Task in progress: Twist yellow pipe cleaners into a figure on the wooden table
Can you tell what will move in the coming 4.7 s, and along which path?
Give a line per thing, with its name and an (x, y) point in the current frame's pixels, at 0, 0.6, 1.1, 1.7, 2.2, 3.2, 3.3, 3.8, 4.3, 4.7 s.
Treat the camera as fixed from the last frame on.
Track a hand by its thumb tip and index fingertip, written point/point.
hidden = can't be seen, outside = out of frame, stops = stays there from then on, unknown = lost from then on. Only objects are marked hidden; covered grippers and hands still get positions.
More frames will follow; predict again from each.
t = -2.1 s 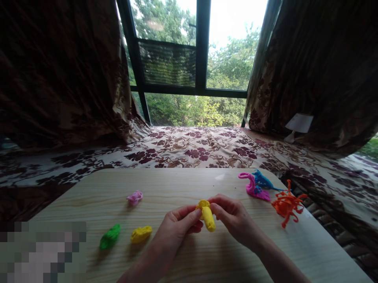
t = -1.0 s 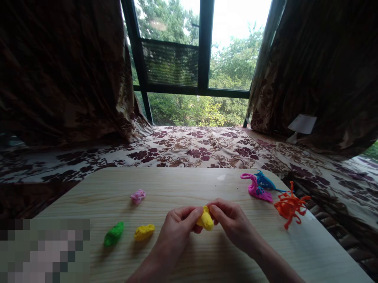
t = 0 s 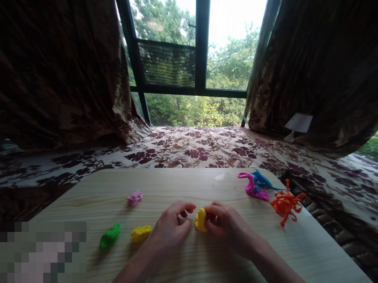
yellow pipe cleaner cone with round base: (201, 220) (197, 206) (203, 208) (209, 235) (209, 226) (209, 228) (210, 225) (206, 222) (202, 214) (206, 215)
left hand: (189, 219)/(196, 210) (196, 209)/(198, 200) (200, 218)/(201, 203) (204, 219)/(204, 224) (202, 215)/(207, 212) (204, 215)/(211, 217) (203, 213)/(211, 216) (202, 213)/(208, 216) (199, 210)/(199, 211) (205, 217)/(208, 217)
right hand: (210, 221)/(203, 222) (215, 204)/(209, 208) (212, 205)/(207, 209) (207, 215)/(205, 221) (208, 209)/(206, 217) (209, 211)/(209, 218) (211, 210)/(211, 219) (209, 209)/(206, 217) (208, 208)/(203, 217) (209, 205)/(207, 214)

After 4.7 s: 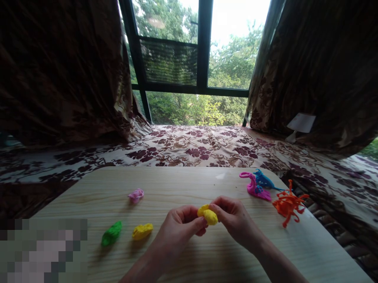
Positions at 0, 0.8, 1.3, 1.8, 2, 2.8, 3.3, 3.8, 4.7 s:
yellow pipe cleaner cone with round base: (208, 214) (205, 216) (207, 215) (207, 218) (207, 221) (206, 225) stops
yellow pipe cleaner wad: (142, 231) (142, 231) (142, 231) (142, 231) (142, 231) (142, 231) (156, 224) (177, 193) (194, 204)
left hand: (208, 217)/(210, 217) (196, 213)/(201, 204) (197, 217)/(202, 205) (199, 217)/(207, 209) (200, 223)/(211, 217) (146, 220)/(151, 210) (160, 221)/(163, 211) (183, 184)/(188, 187) (182, 181)/(200, 189)
right hand: (212, 204)/(209, 214) (211, 219)/(208, 220) (221, 212)/(210, 209) (214, 221)/(211, 224) (214, 222)/(214, 227) (225, 206)/(215, 202) (227, 200)/(219, 193) (221, 211)/(212, 204) (213, 215)/(203, 200)

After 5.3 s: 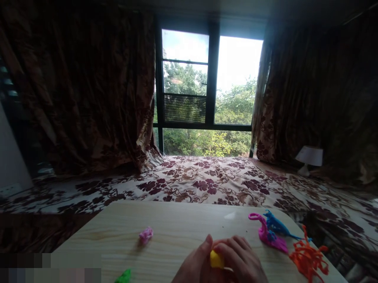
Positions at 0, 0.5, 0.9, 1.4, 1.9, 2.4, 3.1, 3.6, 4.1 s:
yellow pipe cleaner wad: (217, 259) (217, 254) (214, 250) (226, 246) (225, 256) (224, 247) (223, 250) (222, 258) outside
left hand: (211, 232)/(231, 245) (213, 239)/(228, 253) (217, 244)/(218, 256) (222, 251)/(224, 236) (226, 257)/(225, 266) (223, 249)/(227, 238) (216, 239)/(232, 253) (218, 247)/(230, 248) (200, 238)/(204, 241)
right hand: (219, 263)/(215, 254) (223, 260)/(217, 244) (220, 262)/(219, 239) (229, 259)/(229, 235) (225, 260)/(231, 265) (228, 255)/(227, 242) (227, 266)/(222, 247) (221, 267)/(217, 238) outside

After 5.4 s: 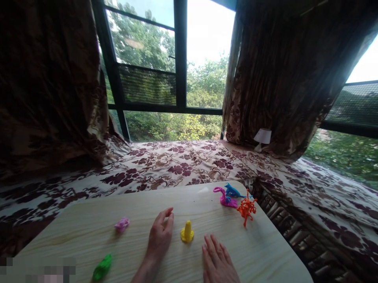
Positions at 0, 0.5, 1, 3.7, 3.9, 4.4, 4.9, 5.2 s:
right hand: (209, 270)/(202, 245) (218, 259)/(213, 240) (220, 222)/(216, 214) unknown

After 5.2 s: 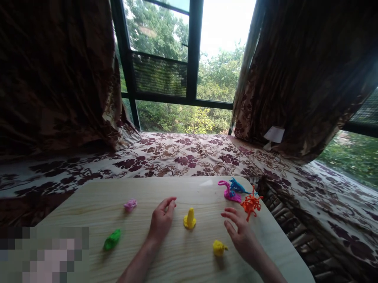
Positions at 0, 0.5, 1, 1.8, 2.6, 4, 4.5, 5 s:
yellow pipe cleaner wad: (219, 248) (219, 249) (217, 260) (211, 245) (215, 231) hidden hidden hidden
right hand: (227, 222)/(221, 217) (230, 244)/(228, 250) (225, 255)/(220, 258) (217, 246)/(213, 250) (214, 234)/(213, 235) unknown

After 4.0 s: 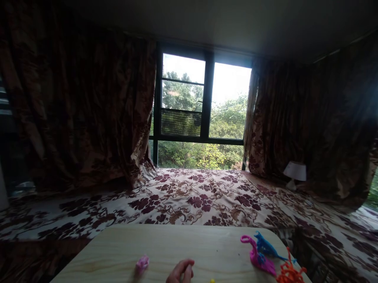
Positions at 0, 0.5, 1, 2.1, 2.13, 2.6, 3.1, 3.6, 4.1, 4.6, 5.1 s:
yellow pipe cleaner wad: hidden hidden hidden outside outside (202, 224) (213, 224) stops

